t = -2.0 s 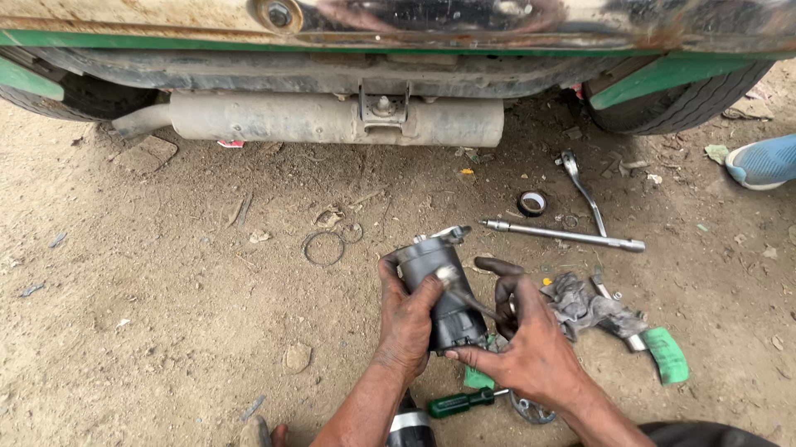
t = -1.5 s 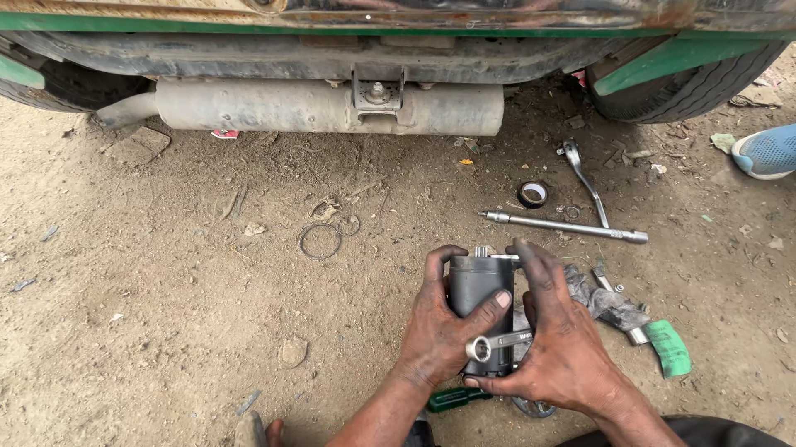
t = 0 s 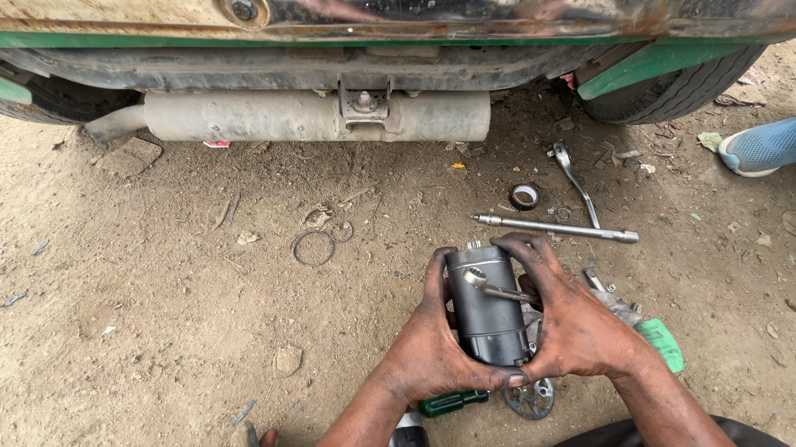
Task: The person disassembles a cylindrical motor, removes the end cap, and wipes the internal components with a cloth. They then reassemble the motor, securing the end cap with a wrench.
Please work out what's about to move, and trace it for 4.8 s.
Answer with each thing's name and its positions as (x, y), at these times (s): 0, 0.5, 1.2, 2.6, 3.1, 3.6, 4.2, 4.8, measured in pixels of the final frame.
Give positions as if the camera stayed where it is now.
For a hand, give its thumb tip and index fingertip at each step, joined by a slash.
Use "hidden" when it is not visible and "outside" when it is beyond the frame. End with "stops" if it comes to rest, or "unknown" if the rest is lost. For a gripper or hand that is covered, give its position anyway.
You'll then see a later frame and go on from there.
black cylindrical motor: (488, 308) (440, 258) (383, 259) (396, 263) (382, 264) (360, 260) (358, 258) (365, 263)
long silver ring wrench: (520, 296) (592, 299) (577, 334) (582, 339) (582, 339) (566, 320) (497, 296) (483, 292)
short silver socket bit: hidden (510, 366) (492, 308) (455, 314) (463, 289) (415, 305) (410, 299) (419, 300)
left hand: (516, 384)/(438, 246) (397, 292)/(398, 221) (411, 264)/(333, 244) (424, 257)/(347, 241) (344, 252)/(388, 247) (319, 246)/(367, 239) (320, 241)/(355, 236) (322, 248)/(358, 240)
right hand: (497, 386)/(497, 237) (554, 325)/(574, 297) (492, 319)/(485, 318) (477, 309)/(455, 336) (465, 310)/(465, 296) (521, 296)/(539, 283) (440, 320)/(437, 310) (435, 326)/(426, 299)

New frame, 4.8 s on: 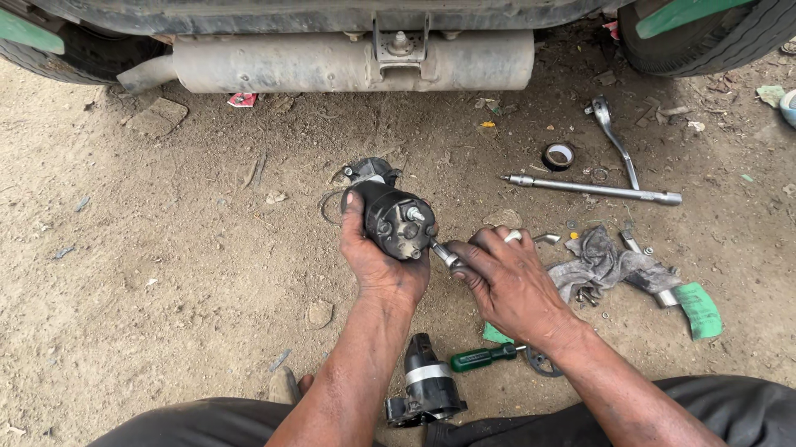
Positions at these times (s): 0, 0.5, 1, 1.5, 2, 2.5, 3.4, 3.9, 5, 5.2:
black cylindrical motor: (389, 214) (389, 209) (393, 212) (392, 206) (398, 208) (408, 205) (402, 203) (389, 203) (378, 186) (392, 193)
long silver ring wrench: (512, 242) (578, 233) (582, 212) (478, 346) (587, 207) (512, 295) (596, 220) (527, 313) (523, 260) (597, 222)
short silver socket bit: (443, 253) (480, 251) (450, 249) (451, 237) (461, 249) (464, 248) (462, 262) (476, 244) (488, 246) (470, 252)
left hand: (347, 197)/(383, 191) (386, 189)/(350, 204) (405, 185)/(346, 200) (384, 188)/(354, 190) (403, 180)/(341, 199) (411, 184)/(362, 184) (401, 176)/(347, 200) (366, 181)/(367, 176) (348, 164)/(361, 157) (379, 164)/(358, 178)
right hand: (459, 278)/(451, 251) (495, 282)/(492, 259) (481, 285)/(460, 248) (500, 280)/(479, 268) (493, 283)/(472, 248) (485, 292)/(473, 268) (508, 302)/(477, 265) (505, 278)/(490, 259) (519, 272)/(512, 248) (497, 294)/(485, 254)

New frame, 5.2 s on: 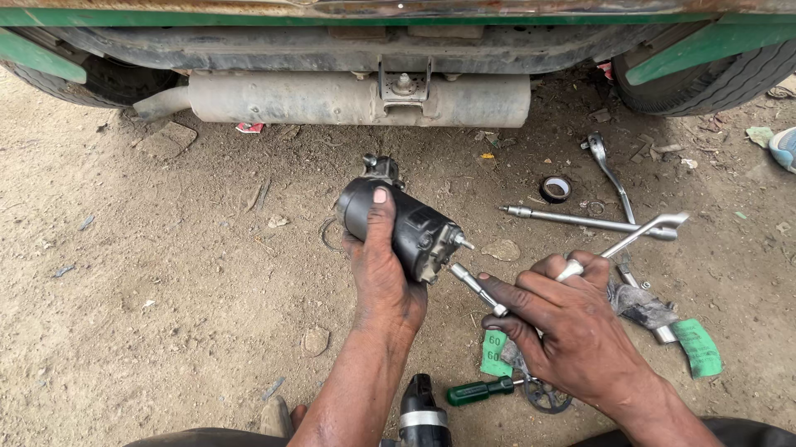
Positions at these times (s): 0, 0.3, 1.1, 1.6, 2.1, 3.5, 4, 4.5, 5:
black cylindrical motor: (397, 225) (406, 228) (388, 228) (407, 237) (380, 225) (406, 240) (385, 228) (404, 240) (388, 226)
long silver ring wrench: (597, 260) (610, 249) (595, 272) (590, 263) (583, 283) (579, 253) (500, 369) (582, 262) (532, 367)
short silver socket bit: (473, 284) (465, 284) (479, 287) (465, 296) (477, 287) (459, 299) (469, 277) (459, 304) (473, 273)
left hand: (385, 198)/(363, 209) (405, 205)/(358, 214) (373, 204)/(364, 210) (412, 212)/(361, 223) (370, 197)/(343, 210) (415, 213)/(360, 224) (373, 210)/(366, 205) (409, 216)/(356, 225) (383, 204)/(348, 215)
right hand: (499, 328)/(487, 287) (510, 334)/(477, 291) (508, 323)/(498, 288) (496, 342)/(483, 300) (496, 320)/(488, 297) (491, 335)/(471, 299) (520, 306)/(500, 301) (496, 342)/(471, 304) (489, 294)/(477, 283)

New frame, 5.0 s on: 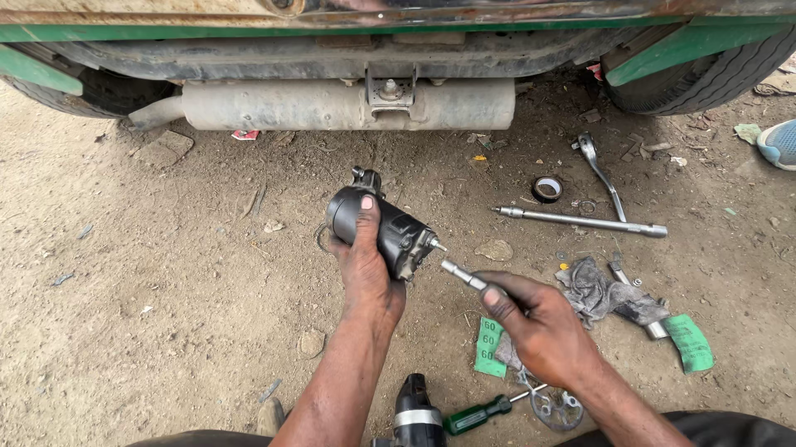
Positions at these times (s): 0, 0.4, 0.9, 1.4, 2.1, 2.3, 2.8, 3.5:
black cylindrical motor: (379, 230) (390, 241) (392, 243) (377, 227) (389, 234) (396, 229) (381, 233) (382, 227)
long silver ring wrench: (522, 366) (547, 259) (548, 264) (521, 362) (529, 314) (498, 353) (585, 256) (518, 313)
short silver socket bit: (463, 274) (439, 300) (441, 302) (466, 282) (453, 286) (481, 274) (452, 285) (446, 284)
left hand: (373, 208)/(340, 219) (390, 214)/(345, 235) (401, 222)/(349, 236) (356, 200)/(361, 193) (375, 200)/(391, 200) (363, 213)/(402, 199) (365, 210)/(359, 210) (364, 207)/(380, 198)
right hand: (479, 294)/(467, 284) (464, 336)/(449, 299) (468, 338)/(450, 301) (492, 308)/(477, 294) (490, 300)/(469, 291) (543, 261)/(511, 283) (477, 332)/(476, 300) (460, 318)/(453, 295)

